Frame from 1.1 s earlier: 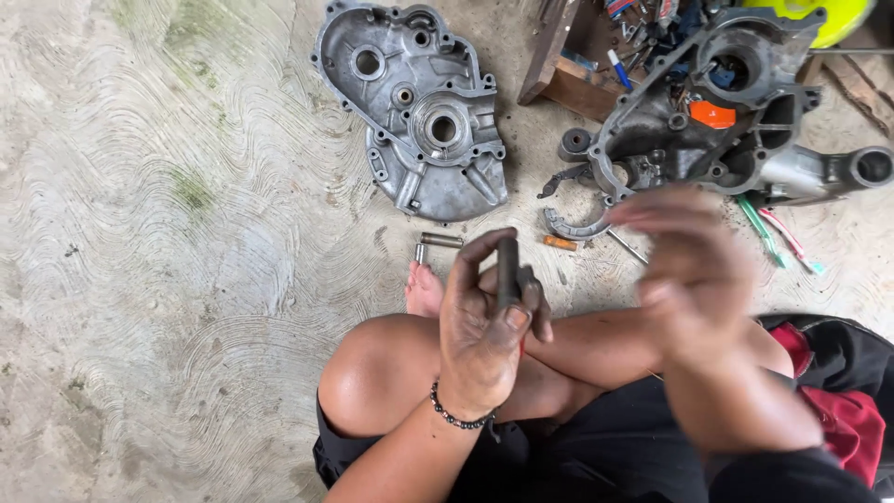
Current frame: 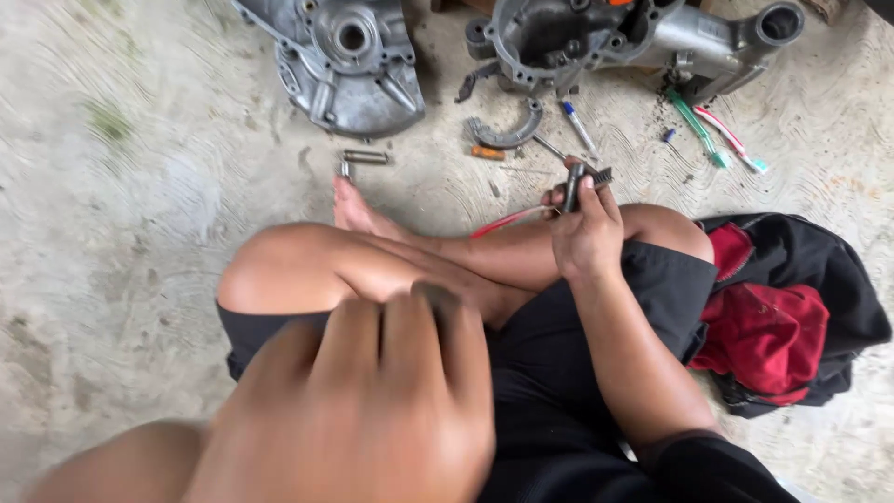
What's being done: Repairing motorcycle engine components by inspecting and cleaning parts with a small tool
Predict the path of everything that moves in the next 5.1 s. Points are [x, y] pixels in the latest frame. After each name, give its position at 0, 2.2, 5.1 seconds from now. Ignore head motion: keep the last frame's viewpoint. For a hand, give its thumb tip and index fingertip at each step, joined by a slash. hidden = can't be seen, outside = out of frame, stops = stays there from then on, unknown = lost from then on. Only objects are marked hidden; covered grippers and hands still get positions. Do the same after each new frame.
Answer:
short steel cylindrical pin: [573, 189] [549, 202] [404, 40]
small red-handled wire brush: [538, 210] [530, 218] [422, 80]
left hand: [436, 309]/[432, 326] [377, 319]/[379, 376] [437, 55]/[394, 29]
right hand: [586, 180]/[570, 165] [557, 192]/[547, 170] unknown

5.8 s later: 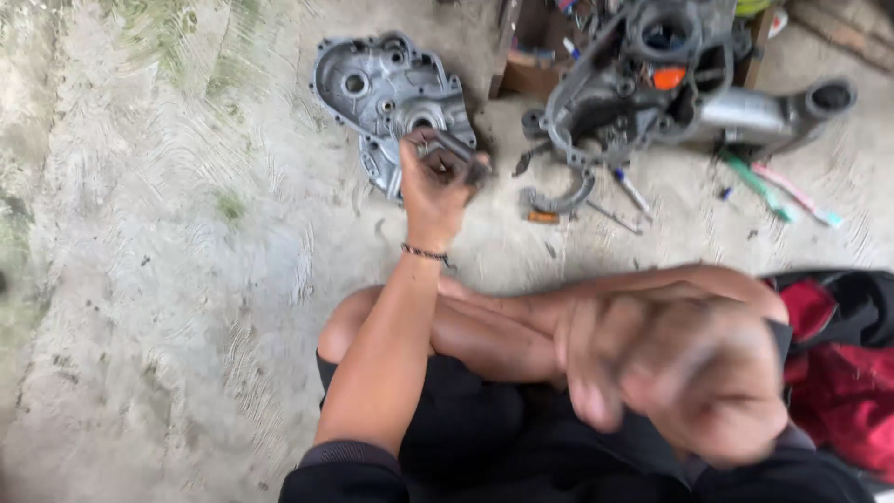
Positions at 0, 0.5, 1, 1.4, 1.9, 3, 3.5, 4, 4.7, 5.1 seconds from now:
short steel cylindrical pin: [454, 145] [459, 161] [465, 177] [552, 225] [566, 250] [593, 268] [591, 284] [591, 291] [585, 284] [590, 289]
small red-handled wire brush: [475, 173] [466, 193] [481, 194] [559, 272] [565, 323] [622, 279] [630, 267] [621, 292] [629, 257] [621, 302]
left hand: [487, 156]/[447, 137] [468, 188]/[437, 184] [492, 191]/[450, 181] [572, 238]/[534, 211] [592, 268]/[542, 229] [607, 301]/[599, 236] [606, 320]/[598, 248] [600, 331]/[597, 259] stops

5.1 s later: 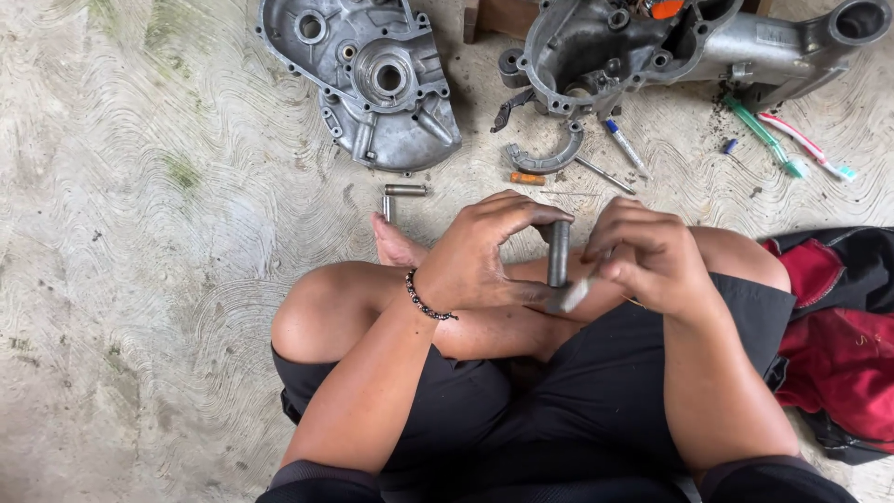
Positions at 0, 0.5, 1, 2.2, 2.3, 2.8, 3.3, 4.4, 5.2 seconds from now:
short steel cylindrical pin: [559, 253] [557, 248] [524, 217] [548, 238] [551, 239] [549, 237] [553, 252] [548, 235] [541, 224]
small red-handled wire brush: [599, 268] [600, 261] [634, 212] [629, 205] [616, 239] [623, 225] [615, 232] [589, 239] [594, 224]
left hand: [567, 297]/[566, 217] [567, 291]/[567, 213] [525, 235]/[556, 205] [560, 246]/[565, 228] [559, 248]/[566, 230] [560, 248]/[564, 228] [561, 260]/[568, 241] [546, 244]/[558, 220] [546, 232]/[548, 213]
right hand: [600, 258]/[595, 245] [606, 248]/[606, 236] [639, 211]/[623, 208] [618, 214]/[622, 215] [611, 232]/[619, 224] [609, 229]/[623, 219] [599, 245]/[615, 229] [583, 245]/[595, 227] [591, 220]/[607, 211]

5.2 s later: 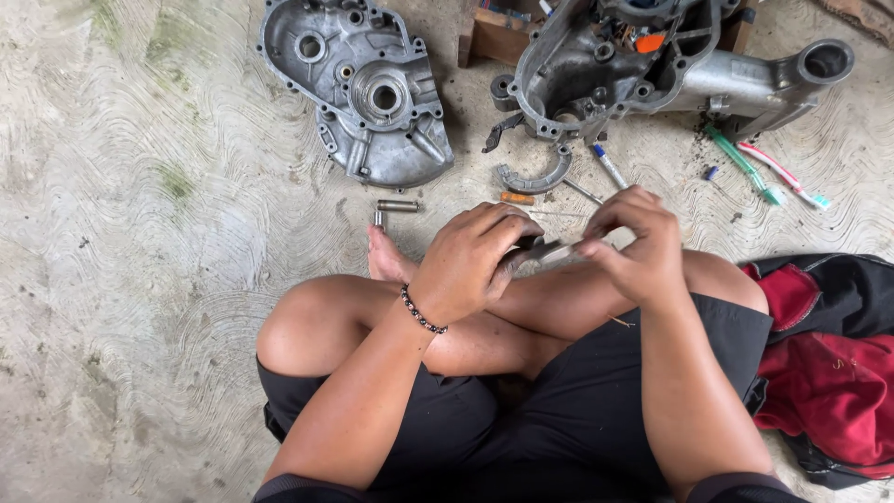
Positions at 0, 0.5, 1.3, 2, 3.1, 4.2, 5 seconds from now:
short steel cylindrical pin: [528, 243] [524, 238] [522, 240] [522, 243] [522, 229] [542, 273] [528, 265]
small red-handled wire brush: [580, 245] [595, 220] [590, 225] [574, 244] [569, 256] [601, 248] [584, 256]
left hand: [533, 251]/[535, 233] [529, 246]/[530, 226] [527, 251]/[528, 231] [525, 256]/[530, 237] [531, 241]/[533, 219] [546, 273]/[555, 269] [537, 262]/[532, 272]
right hand: [577, 240]/[592, 232] [580, 223]/[595, 220] [574, 233]/[589, 225] [568, 249]/[583, 232] [571, 253]/[589, 236] [592, 265]/[597, 240] [579, 268]/[585, 247]

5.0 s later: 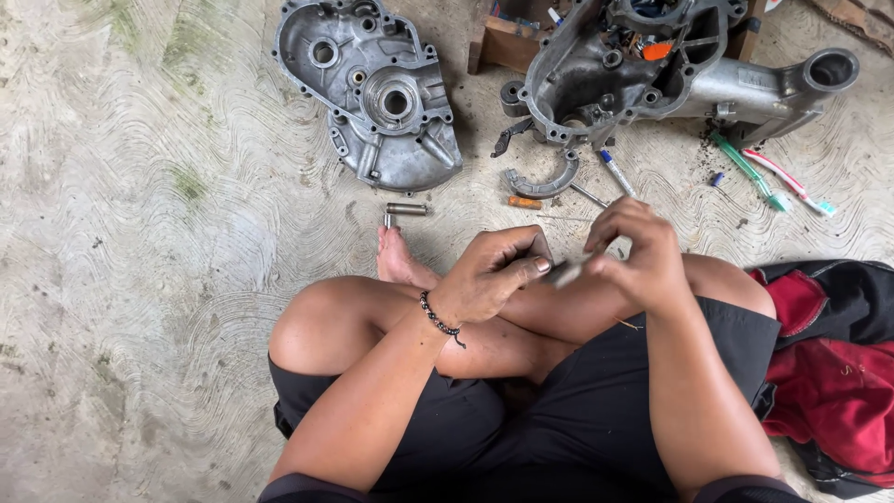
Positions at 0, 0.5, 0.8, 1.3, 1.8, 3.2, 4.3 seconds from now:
short steel cylindrical pin: [539, 265] [537, 267] [538, 266] [536, 253] [525, 247] [540, 248] [547, 253]
small red-handled wire brush: [594, 257] [602, 261] [606, 257] [618, 233] [605, 230] [632, 219] [590, 226]
left hand: [548, 262]/[542, 273] [554, 265]/[553, 273] [553, 268]/[556, 270] [550, 261]/[557, 245] [540, 257]/[547, 240] [559, 258]/[563, 235] [555, 256]/[558, 252]
right hand: [588, 269]/[594, 249] [597, 263]/[596, 244] [602, 261]/[603, 242] [605, 242]/[605, 231] [595, 246]/[605, 234] [618, 215]/[615, 225] [608, 213]/[586, 238]

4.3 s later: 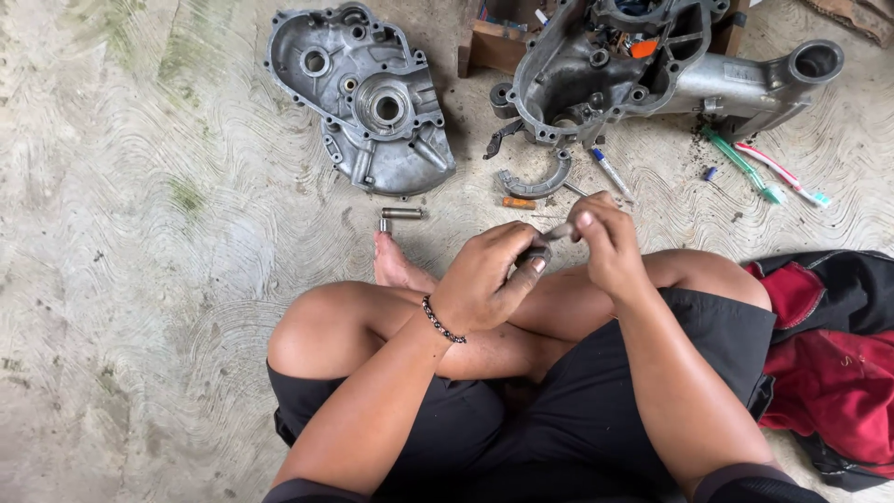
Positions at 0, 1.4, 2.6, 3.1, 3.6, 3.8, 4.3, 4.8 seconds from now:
short steel cylindrical pin: [535, 253] [537, 276] [535, 276] [538, 279] [539, 279] [539, 276] [544, 265] [542, 263]
small red-handled wire brush: [580, 225] [605, 263] [606, 262] [603, 246] [592, 269] [608, 236] [593, 258] [619, 228]
left hand: [542, 255]/[546, 251] [551, 287]/[549, 278] [550, 281]/[547, 282] [551, 283]/[547, 286] [551, 280]/[550, 286] [550, 276]/[552, 283] [556, 270]/[560, 269] [558, 274]/[553, 253]
right hand: [596, 212]/[577, 237] [599, 226]/[598, 249] [591, 238]/[597, 249] [588, 237]/[595, 246] [586, 244]/[591, 253] [594, 229]/[596, 241] [587, 238]/[591, 249] [604, 211]/[607, 229]

